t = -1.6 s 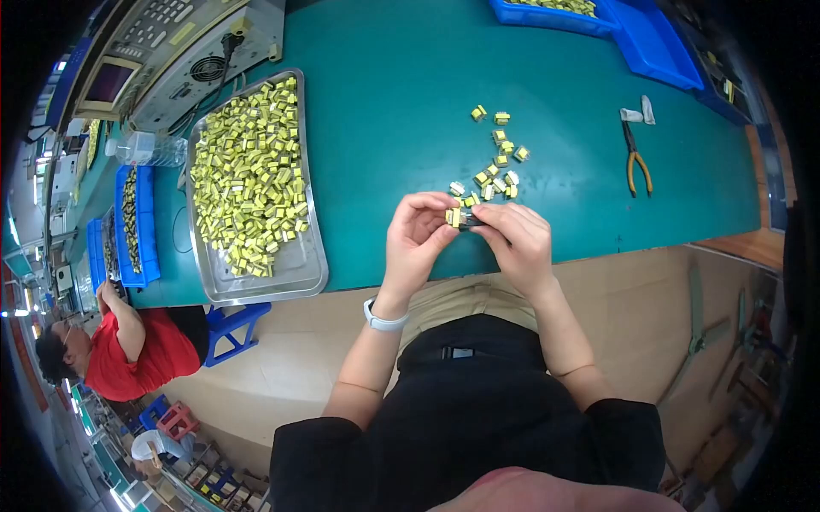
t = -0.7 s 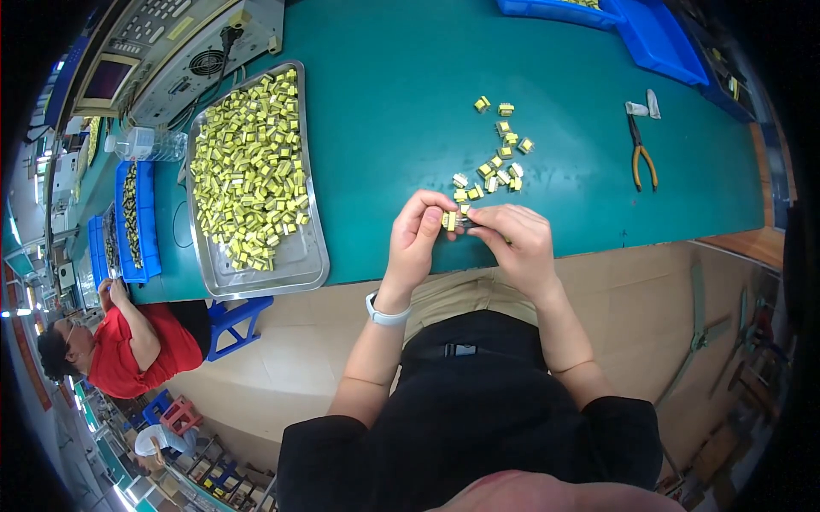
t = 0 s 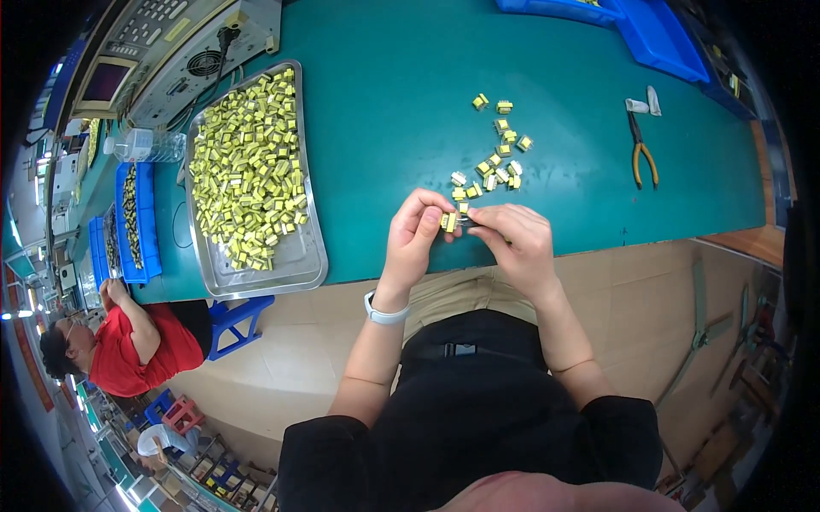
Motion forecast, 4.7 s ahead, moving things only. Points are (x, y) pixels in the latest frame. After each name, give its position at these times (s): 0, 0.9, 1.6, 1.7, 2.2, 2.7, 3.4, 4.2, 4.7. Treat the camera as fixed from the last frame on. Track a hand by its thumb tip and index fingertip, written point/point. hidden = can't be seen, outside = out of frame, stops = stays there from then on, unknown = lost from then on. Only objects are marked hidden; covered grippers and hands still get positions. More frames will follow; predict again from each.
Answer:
black tweezers with yellow grip: (479, 224) (498, 220) (508, 225) (503, 230) (497, 229) stops
small yellow transformer: (450, 223) (451, 220) (454, 230) (459, 234) (456, 239) (457, 243) (456, 237) (445, 220) (447, 218)
left hand: (434, 206)/(446, 209) (437, 213)/(442, 209) (441, 216)/(447, 219) (443, 218)/(450, 220) (444, 221)/(452, 227) (445, 225)/(453, 230) (443, 223)/(451, 224) (435, 215)/(439, 212) (433, 210)/(438, 210)
right hand: (473, 231)/(477, 217) (486, 230)/(484, 205) (481, 225)/(486, 203) (474, 232)/(478, 217) (474, 242)/(473, 228) (473, 243)/(472, 233) (476, 242)/(473, 227) (471, 232)/(471, 219) (472, 235)/(470, 219)

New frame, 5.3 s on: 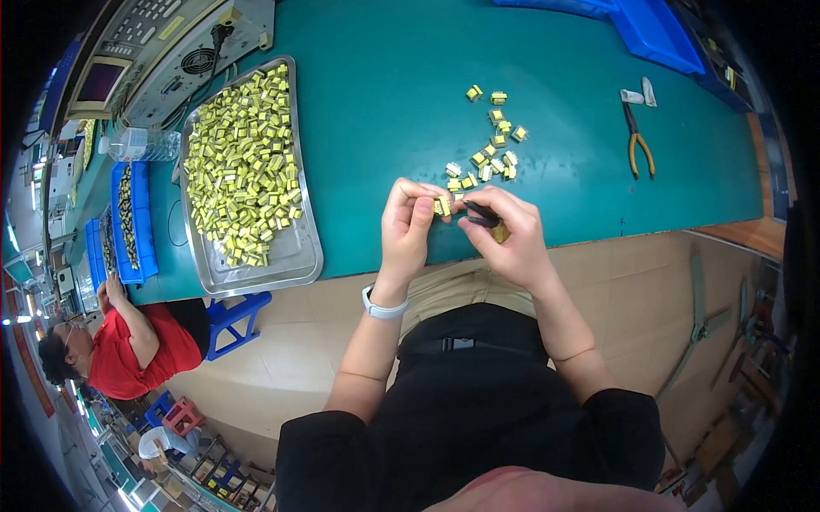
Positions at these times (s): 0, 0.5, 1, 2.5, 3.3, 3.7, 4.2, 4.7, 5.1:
black tweezers with yellow grip: (487, 216) (484, 216) (492, 211) (505, 226) (495, 237) (491, 239) stops
small yellow transformer: (442, 206) (446, 206) (417, 210) (427, 235) (423, 230) hidden hidden hidden hidden
small yellow transformer: (459, 197) (459, 197) (459, 197) (467, 236) (451, 225) (446, 232) stops
left hand: (427, 198)/(430, 197) (434, 200)/(434, 200) (449, 206)/(439, 196) (472, 255)/(461, 231) (450, 231)/(445, 216) (427, 218)/(448, 219) (429, 218)/(449, 222) stops
right hand: (466, 225)/(463, 206) (465, 222)/(461, 200) (472, 217)/(478, 189) (481, 233)/(487, 206) (481, 243)/(478, 222) (480, 245)/(476, 227) (478, 244)/(475, 228) unknown

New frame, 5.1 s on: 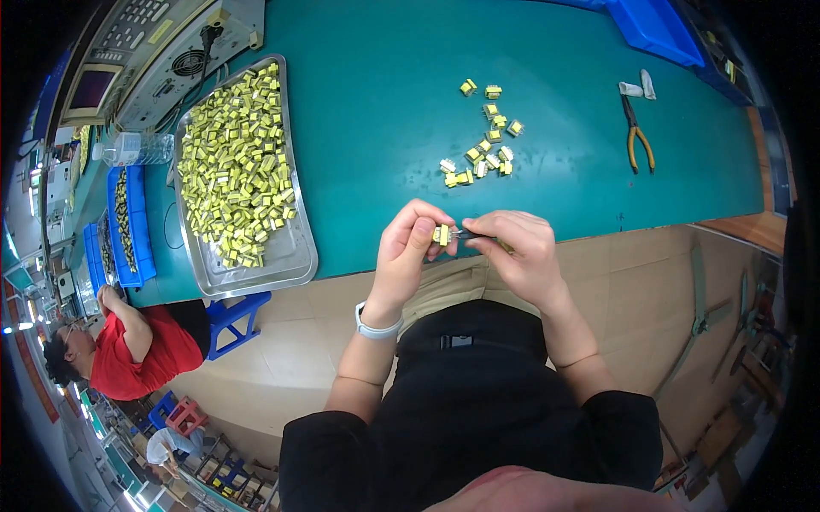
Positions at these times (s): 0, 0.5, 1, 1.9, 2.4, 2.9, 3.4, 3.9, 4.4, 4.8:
black tweezers with yellow grip: (484, 237) (500, 229) (487, 230) (488, 222) (483, 222) (482, 222) (482, 223) (482, 225) (480, 225) (486, 235)
small yellow transformer: (442, 234) (438, 222) (451, 225) (459, 230) (459, 236) (458, 236) (456, 238) (455, 235) (454, 238) (442, 221)
left hand: (425, 216)/(446, 222) (421, 204)/(444, 209) (445, 215)/(452, 214) (449, 212)/(465, 221) (454, 217)/(466, 226) (453, 218)/(464, 226) (453, 219)/(461, 230) (450, 217)/(460, 227) (450, 217)/(459, 230) (430, 204)/(445, 212)

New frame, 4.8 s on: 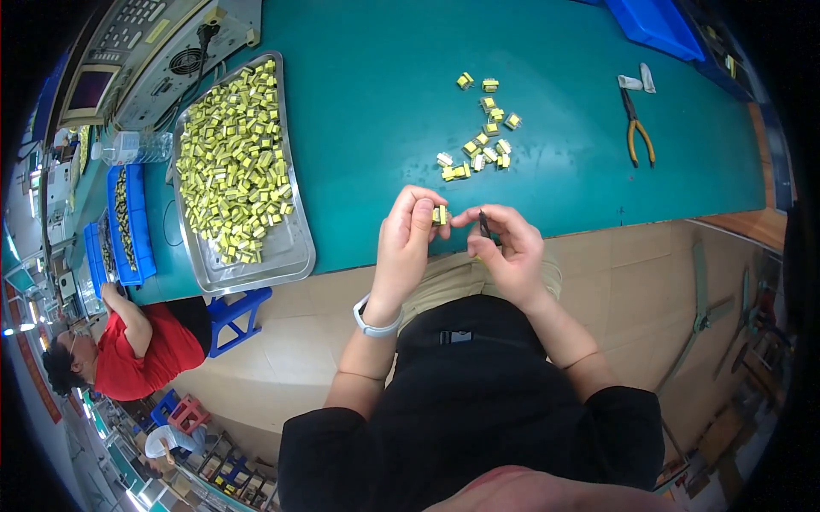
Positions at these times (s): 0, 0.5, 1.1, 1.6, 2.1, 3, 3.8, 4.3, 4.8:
black tweezers with yellow grip: (484, 229) (485, 238) (476, 236) (475, 236) (478, 235) (490, 228) (503, 222) (507, 221) hidden
small yellow transformer: hidden hidden hidden hidden hidden (419, 225) (410, 217) (405, 212) (415, 210)
small yellow transformer: (439, 215) (438, 218) (438, 229) (439, 231) (440, 233) (451, 220) (424, 204) (408, 196) (423, 195)
small yellow transformer: (448, 173) (448, 173) (448, 173) (448, 173) (448, 173) (448, 173) (445, 172) (426, 186) (439, 189)
small yellow transformer: (463, 170) (463, 170) (463, 170) (463, 170) (463, 170) (463, 170) (463, 170) (437, 182) (450, 177)
left hand: (427, 198)/(442, 206) (425, 200)/(439, 206) (423, 207)/(441, 219) (425, 210)/(442, 220) (428, 212)/(443, 220) (456, 229)/(448, 209) (449, 182)/(437, 165) (429, 191)/(418, 179) (439, 190)/(430, 176)
right hand: (471, 236)/(470, 210) (464, 244)/(468, 221) (470, 243)/(466, 220) (468, 244)/(464, 222) (471, 244)/(467, 222) (474, 235)/(474, 211) (484, 228)/(485, 204) (485, 225)/(489, 201) unknown

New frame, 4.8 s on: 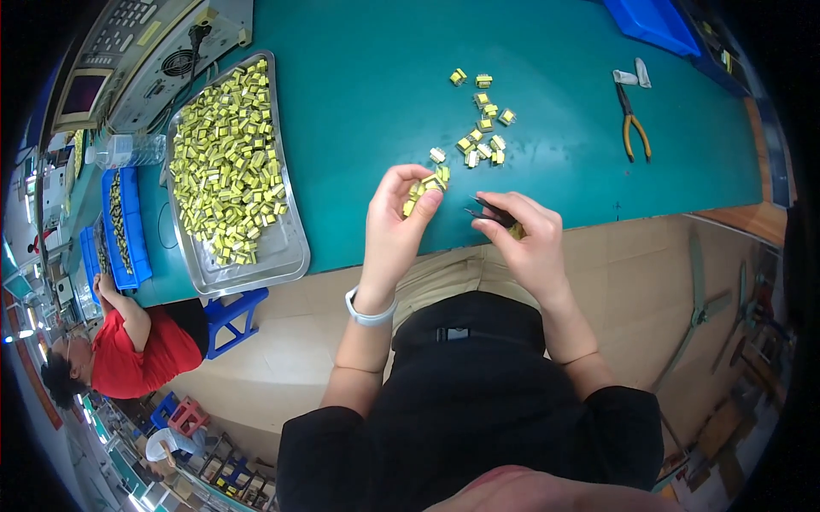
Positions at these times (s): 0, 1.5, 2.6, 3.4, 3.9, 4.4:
black tweezers with yellow grip: hidden (490, 225) (499, 226) (493, 229) (498, 234) (506, 247)
small yellow transformer: (433, 186) (453, 220) (444, 218) (454, 234) (456, 234) (457, 245)
left hand: (432, 187)/(423, 173) (438, 213)/(457, 212) (434, 196)/(440, 226) (452, 210)/(442, 237) (451, 207)/(437, 240) (455, 213)/(439, 251)

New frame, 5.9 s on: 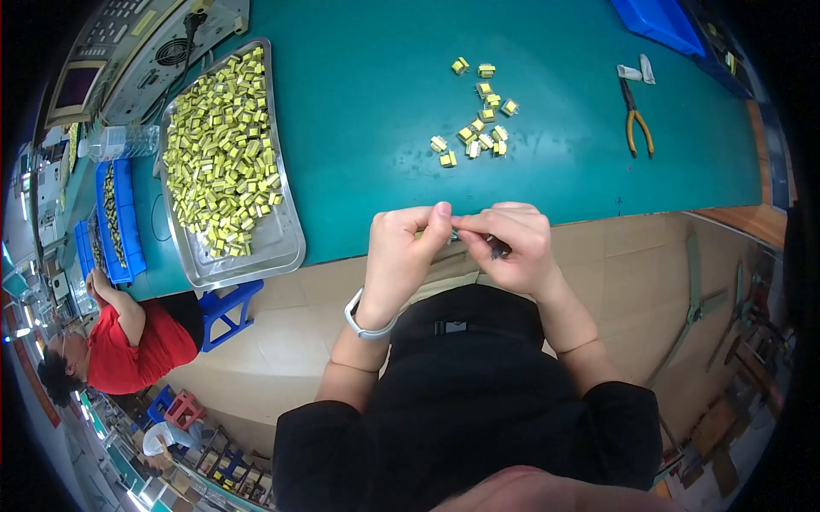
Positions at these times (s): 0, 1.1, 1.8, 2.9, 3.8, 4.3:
black tweezers with yellow grip: (498, 246) (500, 238) (500, 239) (494, 234) (493, 239) (502, 216)
small yellow transformer: (454, 234) (454, 230) (451, 232) (450, 222) (437, 214) hidden
left hand: (449, 204)/(441, 233) (447, 199)/(438, 239) (443, 197)/(437, 241) (438, 193)/(436, 228) (422, 187)/(432, 228) (229, 209)/(237, 199)
right hand: (465, 232)/(459, 226) (466, 227)/(462, 221) (462, 231)/(461, 221) (459, 225)/(458, 215) (457, 226)/(462, 220) (471, 211)/(474, 191)

